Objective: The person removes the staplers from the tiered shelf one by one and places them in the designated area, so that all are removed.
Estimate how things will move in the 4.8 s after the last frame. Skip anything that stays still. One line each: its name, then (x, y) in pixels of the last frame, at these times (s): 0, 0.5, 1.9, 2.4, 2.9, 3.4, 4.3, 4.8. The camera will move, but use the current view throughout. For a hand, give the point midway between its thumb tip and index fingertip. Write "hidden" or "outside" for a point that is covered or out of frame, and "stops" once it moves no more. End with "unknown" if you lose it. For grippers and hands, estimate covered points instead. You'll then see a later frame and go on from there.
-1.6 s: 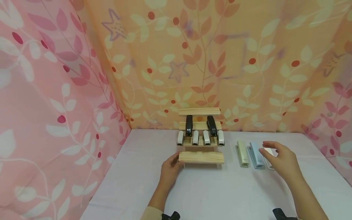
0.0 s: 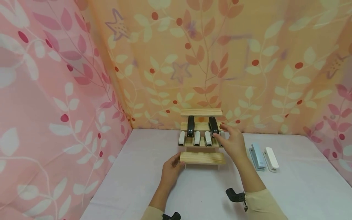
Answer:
black stapler: (213, 125) (214, 125) (213, 125) (216, 126) (223, 129) (236, 133) (266, 136) (284, 138)
right hand: (217, 130) (214, 130) (218, 129) (222, 130) (229, 135) (244, 140) (276, 143) (293, 145)

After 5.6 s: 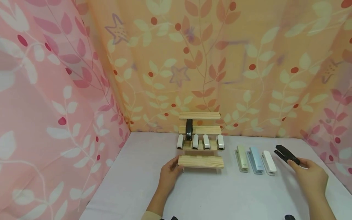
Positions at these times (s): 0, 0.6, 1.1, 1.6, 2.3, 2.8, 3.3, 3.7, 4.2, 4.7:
black stapler: (287, 155) (285, 160) (283, 161) (283, 162) stops
right hand: (296, 161) (290, 165) (288, 171) (287, 174) (293, 169) (261, 151) (228, 140) (206, 136) (191, 134) (188, 133)

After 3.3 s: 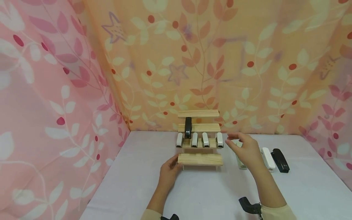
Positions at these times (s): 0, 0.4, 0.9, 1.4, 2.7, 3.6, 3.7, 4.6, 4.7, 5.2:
black stapler: (188, 128) (188, 128) (188, 128) (188, 126) (191, 125) (203, 130) (208, 131) (249, 140) (252, 139) (276, 139)
right hand: (227, 138) (205, 134) (190, 132) (187, 132) (194, 129) (211, 136) (216, 137) (261, 147) (264, 147) (287, 148)

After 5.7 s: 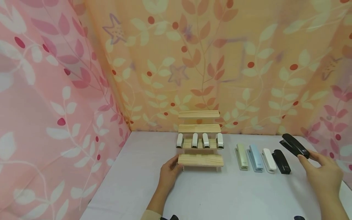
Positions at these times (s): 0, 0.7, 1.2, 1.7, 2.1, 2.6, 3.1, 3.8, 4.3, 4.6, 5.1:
black stapler: (295, 147) (300, 156) (297, 158) (296, 160) stops
right hand: (306, 154) (311, 163) (307, 166) (304, 170) (303, 172) (302, 172) (298, 159) (254, 145) (232, 143) (225, 144) (222, 146)

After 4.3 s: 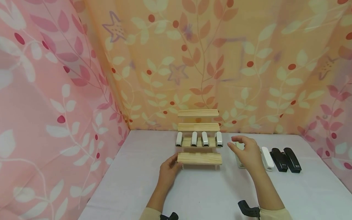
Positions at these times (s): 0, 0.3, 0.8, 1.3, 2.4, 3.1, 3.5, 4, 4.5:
small white stapler: (219, 139) (219, 139) (219, 139) (219, 139) (227, 136) (247, 153) (250, 159) (250, 167) (249, 172)
right hand: (231, 141) (224, 143) (221, 144) (219, 144) (228, 142) (250, 160) (252, 167) (252, 174) (250, 178)

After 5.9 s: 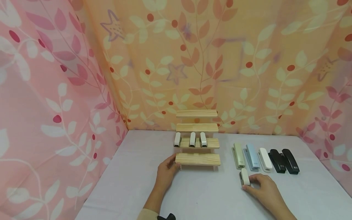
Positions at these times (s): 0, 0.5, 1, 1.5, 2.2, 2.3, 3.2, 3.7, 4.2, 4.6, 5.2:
right hand: (245, 185) (248, 180) (242, 163) (221, 147) (206, 144) (205, 144) (203, 144) (203, 144) (203, 144) (204, 145) (210, 144)

